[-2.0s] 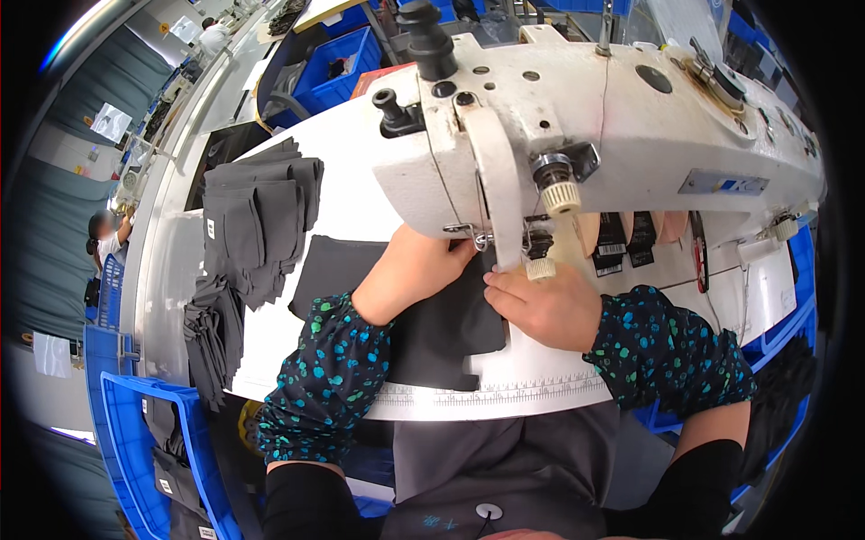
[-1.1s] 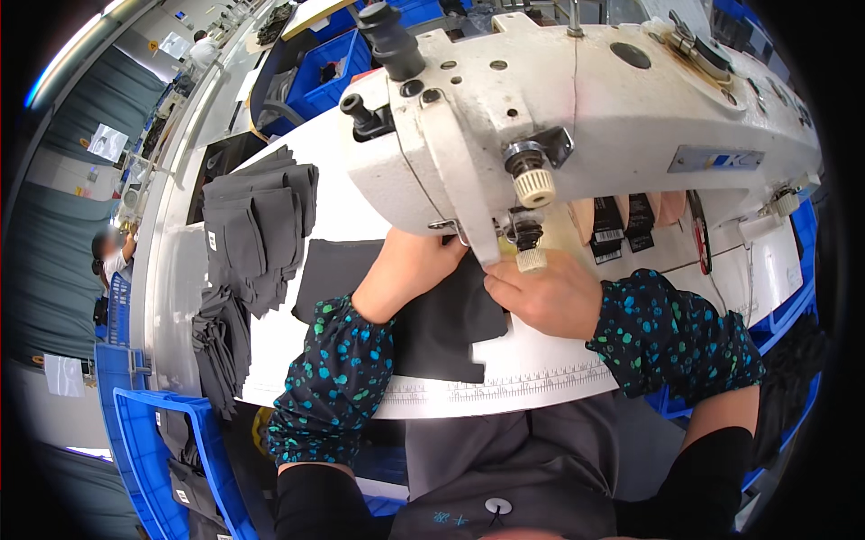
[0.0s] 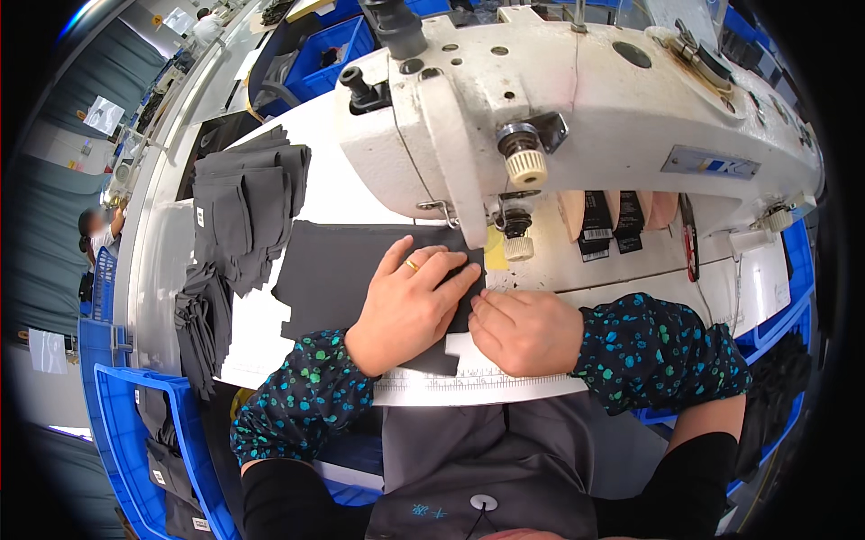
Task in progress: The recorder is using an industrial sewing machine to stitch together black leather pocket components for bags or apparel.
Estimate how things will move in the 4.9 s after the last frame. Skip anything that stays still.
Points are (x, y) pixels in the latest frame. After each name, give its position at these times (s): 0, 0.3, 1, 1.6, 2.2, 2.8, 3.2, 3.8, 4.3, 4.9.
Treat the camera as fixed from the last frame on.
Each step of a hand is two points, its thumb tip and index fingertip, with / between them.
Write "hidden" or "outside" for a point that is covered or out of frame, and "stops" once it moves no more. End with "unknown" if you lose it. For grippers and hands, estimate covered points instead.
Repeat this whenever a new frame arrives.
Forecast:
dark gray fabric pocket piece: (372, 290) (366, 273) stops
black barcode care label: (596, 234) (596, 234) (596, 234) (592, 231) (501, 296) (500, 319) (493, 307) (468, 291) stops
black barcode care label: (629, 227) (629, 227) (629, 227) (629, 227) (629, 227) (601, 242) (483, 293) (464, 278) (469, 275) (470, 272)
left hand: (448, 295)/(474, 267) (443, 269)/(467, 246) (452, 271)/(470, 244) (467, 264)/(476, 249) (499, 283)/(496, 296) (508, 305)/(513, 312) (478, 302)/(490, 260) (442, 281)/(449, 243) (438, 276)/(439, 264) (451, 284)/(450, 267)
right hand: (492, 335)/(481, 316) (490, 310)/(479, 292) (495, 310)/(485, 292) (611, 243)/(602, 225) (602, 275)/(594, 256) (612, 290)/(607, 269) (508, 333)/(511, 304) (494, 290)/(492, 273) (500, 283)/(501, 260) (501, 281)/(500, 262)

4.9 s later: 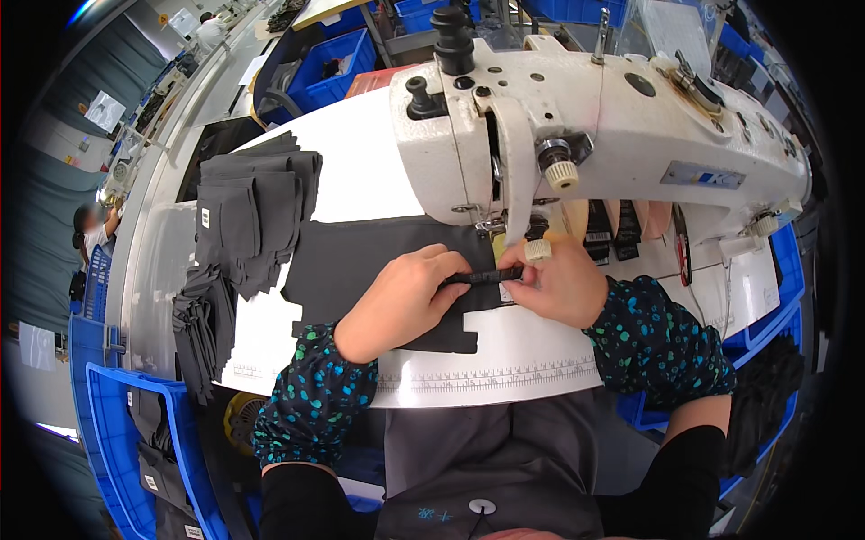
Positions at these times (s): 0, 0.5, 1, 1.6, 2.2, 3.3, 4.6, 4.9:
black barcode care label: (484, 293) (484, 293) (485, 293) (490, 298) (480, 293) hidden (442, 264) (471, 291)
black barcode care label: (484, 277) (485, 275) (487, 277) (491, 292) (481, 289) hidden (446, 261) (476, 288)
left hand: (462, 290)/(462, 273) (462, 287)/(464, 272) (466, 290)/(467, 275) (470, 291)/(467, 284) (505, 388)/(502, 385) (464, 257)/(454, 252) (400, 227)/(387, 208) (432, 297)/(423, 281)
right hand: (510, 287)/(509, 270) (510, 284)/(508, 271) (509, 285)/(508, 274) (504, 313)/(500, 296) (494, 277)/(486, 267) (496, 334)/(496, 314) (501, 295)/(483, 272) (502, 292)/(486, 272)

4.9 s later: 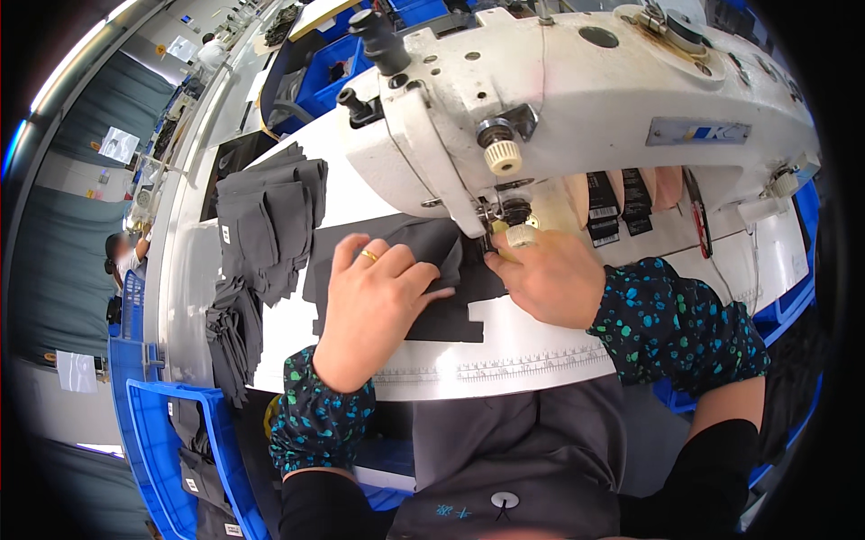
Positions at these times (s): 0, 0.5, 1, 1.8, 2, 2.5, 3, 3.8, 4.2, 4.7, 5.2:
dark gray fabric pocket piece: (403, 270) (392, 277) (394, 274) (393, 273) (393, 275) (388, 270) (386, 253) (379, 234) (376, 235) (377, 278) (402, 329)
black barcode care label: (480, 281) (485, 286) (489, 289) (497, 281) (498, 280) (499, 280) (497, 258) hidden hidden hidden hidden
black barcode care label: (480, 278) (485, 283) (489, 286) (497, 278) (498, 278) (499, 278) (496, 255) hidden hidden hidden hidden
left hand: (437, 291)/(426, 276) (441, 306)/(470, 261) (460, 281)/(475, 261) (456, 300)/(483, 276) (458, 300)/(484, 274) (455, 299)/(490, 271) (453, 282)/(484, 255) (434, 259)/(468, 228) (439, 259)/(472, 229) (474, 308)/(439, 234) (451, 275)/(433, 253)
right hand: (512, 279)/(493, 260) (513, 285)/(503, 268) (515, 290)/(509, 273) (521, 260)/(502, 246) (522, 260)/(497, 247) (520, 272)/(498, 256) (529, 259)/(511, 248) (521, 252)/(521, 241) (526, 256)/(537, 252) (510, 308)/(498, 298) (508, 313)/(498, 303)

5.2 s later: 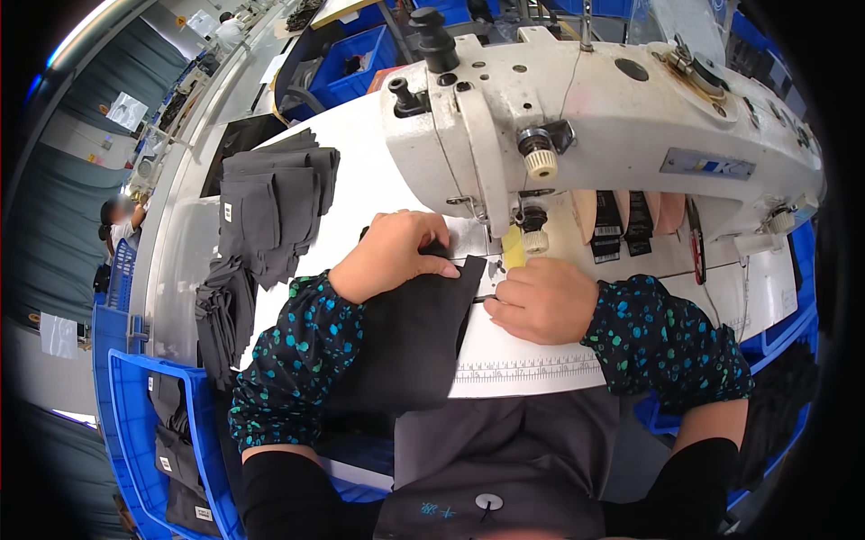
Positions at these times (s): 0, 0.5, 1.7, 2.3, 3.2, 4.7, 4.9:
dark gray fabric pocket piece: (399, 324) (428, 324) (437, 330) (444, 326) (442, 331) (447, 257) (447, 247)
left hand: (453, 276)/(437, 252) (473, 257)/(460, 243) (475, 253)/(478, 242) (478, 244)/(481, 236) (466, 417)/(476, 404) (465, 164)/(467, 136) (467, 181)/(471, 153)
right hand: (506, 319)/(497, 307) (508, 330)/(492, 313) (509, 328)/(494, 313) (517, 316)/(499, 303) (511, 425)/(508, 417) (512, 330)/(503, 319) (510, 308)/(500, 297)

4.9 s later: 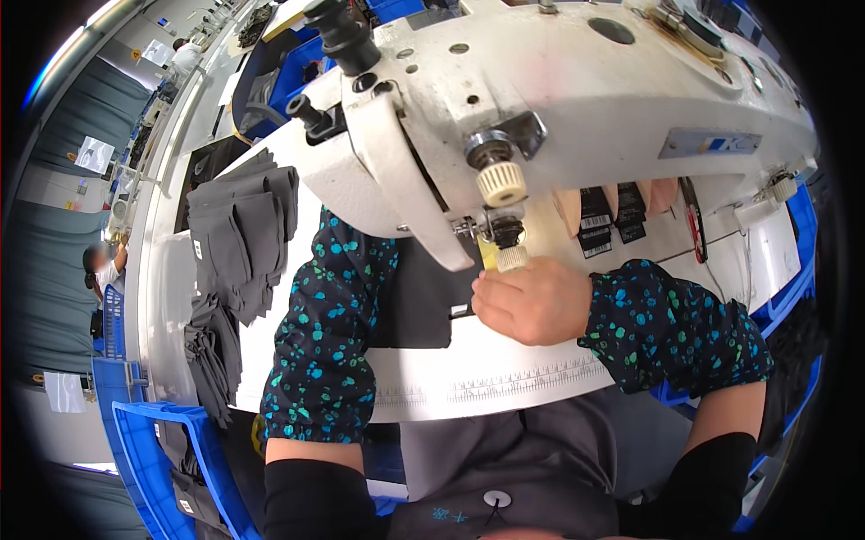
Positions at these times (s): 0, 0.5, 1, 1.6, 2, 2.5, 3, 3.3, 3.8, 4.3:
dark gray fabric pocket piece: (422, 256) (409, 255) (409, 234) (407, 218) (386, 283) (373, 322) (388, 315) (390, 316) (392, 306) (391, 300)
left hand: (435, 180)/(435, 150) (440, 187)/(446, 155) (450, 200)/(452, 167) (443, 161)/(440, 130) (399, 222)/(364, 221) (436, 288)/(424, 265) (455, 258)/(445, 249) (454, 254)/(445, 250) (454, 238)/(450, 220) (453, 223)/(449, 203)
right hand: (498, 314)/(485, 304) (485, 310)/(486, 296) (487, 304)/(483, 269) (485, 282)/(482, 252) (493, 355)/(459, 321) (490, 343)/(466, 318) (497, 326)/(483, 312) (498, 326)/(486, 313) (500, 309)/(486, 299) (501, 303)/(485, 290)

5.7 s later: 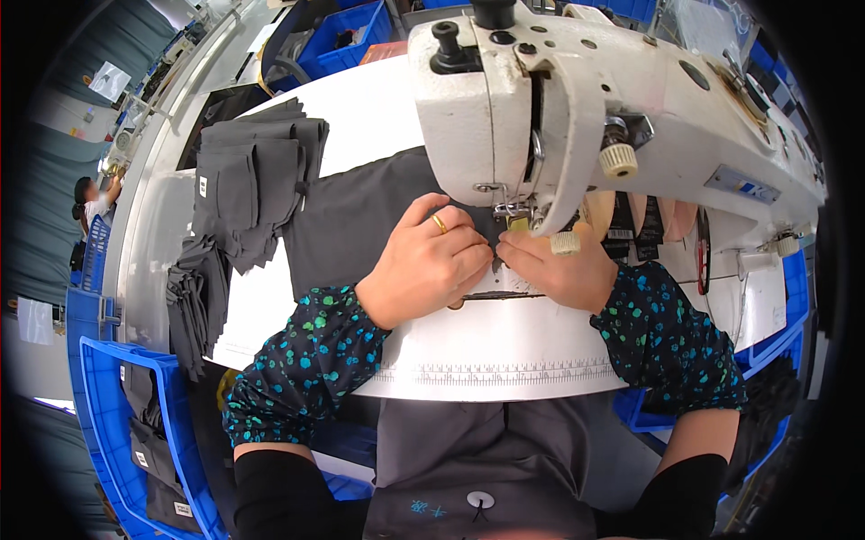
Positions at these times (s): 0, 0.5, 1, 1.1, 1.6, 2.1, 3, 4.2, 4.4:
dark gray fabric pocket piece: (378, 227) (383, 220) (387, 220) (385, 219) (379, 210) (378, 209) (377, 201) (420, 351) (439, 370)
left hand: (478, 263)/(480, 254) (455, 295)/(489, 257) (461, 289)/(490, 258) (461, 288)/(490, 259) (462, 255)/(487, 237) (461, 253)/(487, 237) (463, 229)/(483, 222) (337, 340)/(359, 318) (394, 376)/(384, 337)
right hand: (520, 260)/(508, 249) (528, 269)/(505, 251) (529, 277)/(505, 258) (527, 277)/(503, 258) (513, 248)/(509, 242) (517, 244)/(520, 242) (524, 232)/(517, 223) (522, 368)/(491, 333) (521, 395)/(496, 360)

